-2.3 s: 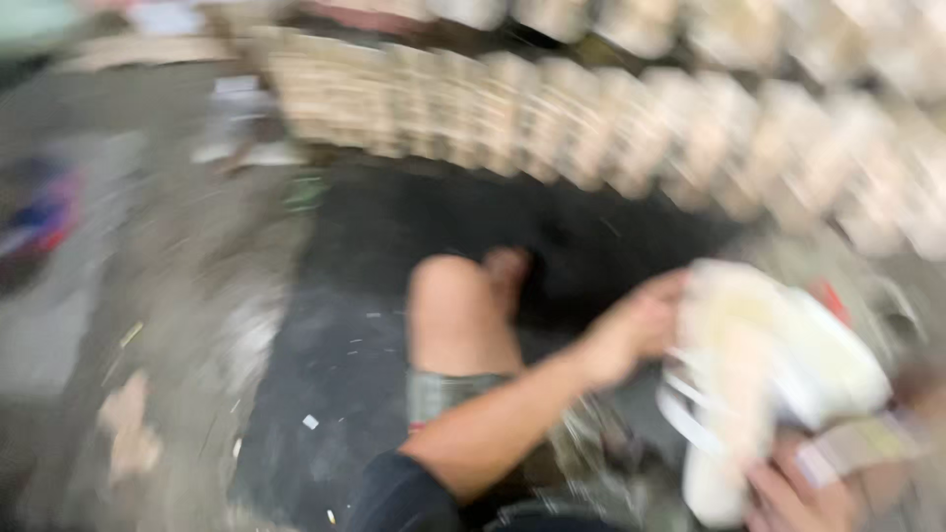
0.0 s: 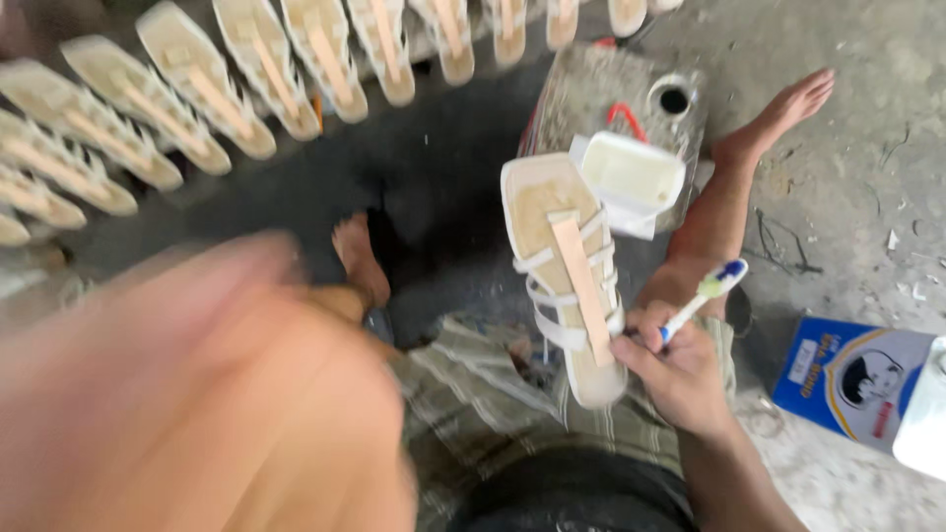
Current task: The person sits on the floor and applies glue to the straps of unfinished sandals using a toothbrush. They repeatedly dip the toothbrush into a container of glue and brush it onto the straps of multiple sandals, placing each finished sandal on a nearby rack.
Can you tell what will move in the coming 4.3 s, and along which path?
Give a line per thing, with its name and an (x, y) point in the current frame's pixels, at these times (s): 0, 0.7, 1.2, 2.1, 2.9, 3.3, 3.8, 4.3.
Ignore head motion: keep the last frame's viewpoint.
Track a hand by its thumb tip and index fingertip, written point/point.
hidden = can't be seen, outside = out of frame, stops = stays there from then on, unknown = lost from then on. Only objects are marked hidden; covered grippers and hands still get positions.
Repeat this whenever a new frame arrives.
white strappy sandal: (566, 278) (528, 309) (527, 283) (560, 297) (564, 302) (562, 296) (565, 306) (573, 310)
blue and white toothbrush: (695, 306) (639, 300) (629, 304) (611, 310) (615, 325) (616, 338) (617, 342) (622, 324)
right hand: (608, 341)/(643, 341) (609, 319)/(615, 317) (668, 180)/(660, 162) (629, 334)/(627, 310) (628, 340)/(627, 319) (625, 350)/(627, 331) (627, 350)/(631, 337) (633, 336)/(635, 319)

